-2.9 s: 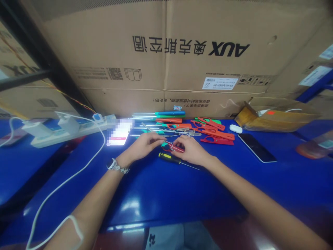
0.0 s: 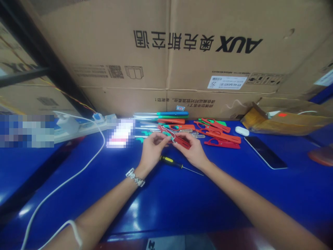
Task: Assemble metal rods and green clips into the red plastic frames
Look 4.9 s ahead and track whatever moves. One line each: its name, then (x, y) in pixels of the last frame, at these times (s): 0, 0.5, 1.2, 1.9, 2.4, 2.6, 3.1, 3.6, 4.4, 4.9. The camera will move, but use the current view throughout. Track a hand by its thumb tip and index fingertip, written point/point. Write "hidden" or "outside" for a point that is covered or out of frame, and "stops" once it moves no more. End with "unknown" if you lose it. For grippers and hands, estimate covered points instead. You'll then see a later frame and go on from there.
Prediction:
red plastic frame half with wiring: (176, 138) (176, 138) (171, 140) (171, 143) (172, 143) (172, 144) (173, 144) (172, 143) (172, 141) (172, 138)
left hand: (172, 137)/(166, 139) (170, 140)/(168, 139) (170, 144)/(166, 144) (172, 146)/(166, 146) (171, 144)/(169, 143) (172, 144)/(168, 145) (172, 146)/(169, 145) (170, 142)/(168, 142) (169, 141)/(169, 142) (167, 139)/(167, 139)
right hand: (174, 144)/(174, 136) (174, 145)/(174, 137) (173, 142)/(173, 141) (173, 144)/(173, 145) (174, 141)/(174, 142) (175, 142)/(175, 143) (173, 141)/(176, 139) (171, 140)/(171, 142) (171, 149)/(167, 138) (172, 146)/(173, 137)

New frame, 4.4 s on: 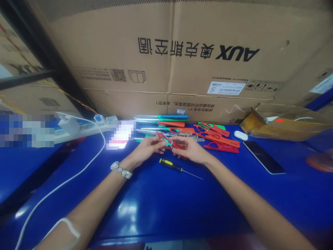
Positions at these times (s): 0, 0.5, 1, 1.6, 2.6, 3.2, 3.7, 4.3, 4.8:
left hand: (169, 144)/(169, 145) (167, 142)/(167, 142) (167, 143)/(167, 144) (167, 142)/(165, 144) (166, 140)/(166, 141) (166, 140)/(166, 139) (167, 140)/(168, 140) (165, 134)/(168, 137) (167, 140)/(167, 141)
right hand: (171, 152)/(167, 141) (172, 149)/(173, 140) (171, 149)/(171, 141) (169, 149)/(169, 145) stops

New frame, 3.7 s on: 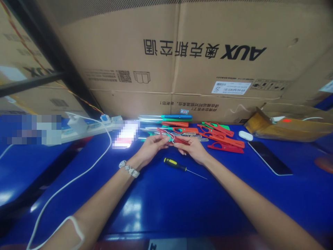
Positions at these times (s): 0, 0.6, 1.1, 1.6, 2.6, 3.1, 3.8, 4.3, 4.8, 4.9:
left hand: (171, 139)/(172, 140) (170, 134)/(172, 136) (171, 139)/(172, 141) (171, 138)/(170, 139) (172, 140)/(169, 142) (170, 132)/(171, 135) (171, 133)/(171, 136) (171, 137)/(171, 138) stops

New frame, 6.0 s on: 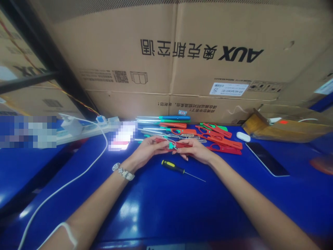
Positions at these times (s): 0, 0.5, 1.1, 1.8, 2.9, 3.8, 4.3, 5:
red plastic frame half with wiring: (176, 145) (176, 146) (175, 150) (174, 153) (171, 155) (168, 156) (174, 154) (175, 150)
green plastic clip: (171, 146) (171, 147) (173, 151) (170, 152) (170, 153) (169, 155) (169, 153) (168, 149)
metal rod with green tip: hidden hidden (153, 139) (141, 146) (140, 146) (135, 146) stops
black and yellow screwdriver: (178, 169) (178, 169) (178, 169) (178, 169) (178, 169) (178, 169) (179, 164) (178, 161)
left hand: (170, 144)/(168, 142) (172, 150)/(172, 148) (156, 138)/(155, 141) (163, 150)/(164, 150) (165, 148)/(164, 150) (169, 161)/(169, 153) (170, 156)/(170, 149) (167, 154)/(167, 145)

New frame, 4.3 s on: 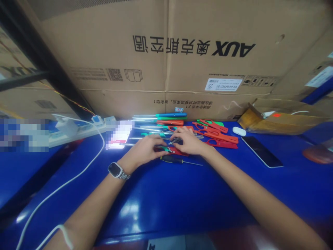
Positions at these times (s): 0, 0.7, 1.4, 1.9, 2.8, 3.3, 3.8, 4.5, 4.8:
orange plastic frame half: (215, 126) (215, 126) (215, 126) (215, 126) (215, 126) (215, 126) (211, 124) (208, 121) (194, 127)
metal rod with green tip: (131, 144) (131, 145) (132, 145) (128, 146) (136, 145) (140, 145) stops
left hand: (168, 152)/(168, 146) (165, 151)/(165, 142) (165, 150)/(166, 146) (163, 150)/(162, 144) (155, 137)/(157, 137) (186, 131)/(185, 133) (199, 123)/(202, 124) (200, 119)/(202, 120) (191, 128)/(192, 127)
right hand: (174, 144)/(170, 141) (175, 146)/(172, 145) (177, 148)/(172, 147) (178, 149)/(172, 146) (185, 133)/(180, 134) (207, 143)/(202, 142) (219, 130)/(215, 128) (212, 123)/(209, 120) (201, 129)/(196, 127)

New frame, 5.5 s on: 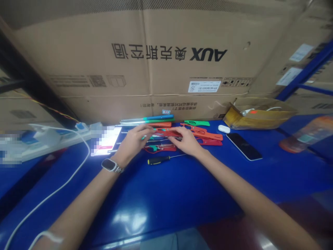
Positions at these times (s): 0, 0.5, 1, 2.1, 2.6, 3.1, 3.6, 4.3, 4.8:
red plastic frame cover half: (210, 142) (210, 142) (215, 142) (153, 149) (154, 148) (153, 149) (156, 150) (155, 147) (157, 144)
orange plastic frame half: (168, 133) (179, 129) (176, 130) stops
left hand: (153, 134)/(157, 133) (171, 129)/(177, 127) (194, 144)/(195, 143) (139, 151)/(150, 144) (139, 151)/(146, 147) (139, 152)/(147, 148) (157, 151)/(152, 150) (155, 150)/(155, 147) (156, 149)/(156, 145)
right hand: (169, 138)/(167, 131) (209, 137)/(203, 132) (204, 146)/(201, 143) (162, 153)/(160, 146) (162, 152)/(160, 146) (161, 150)/(159, 146) (161, 153)/(160, 149) (162, 153)/(166, 147) (164, 150)/(166, 146)

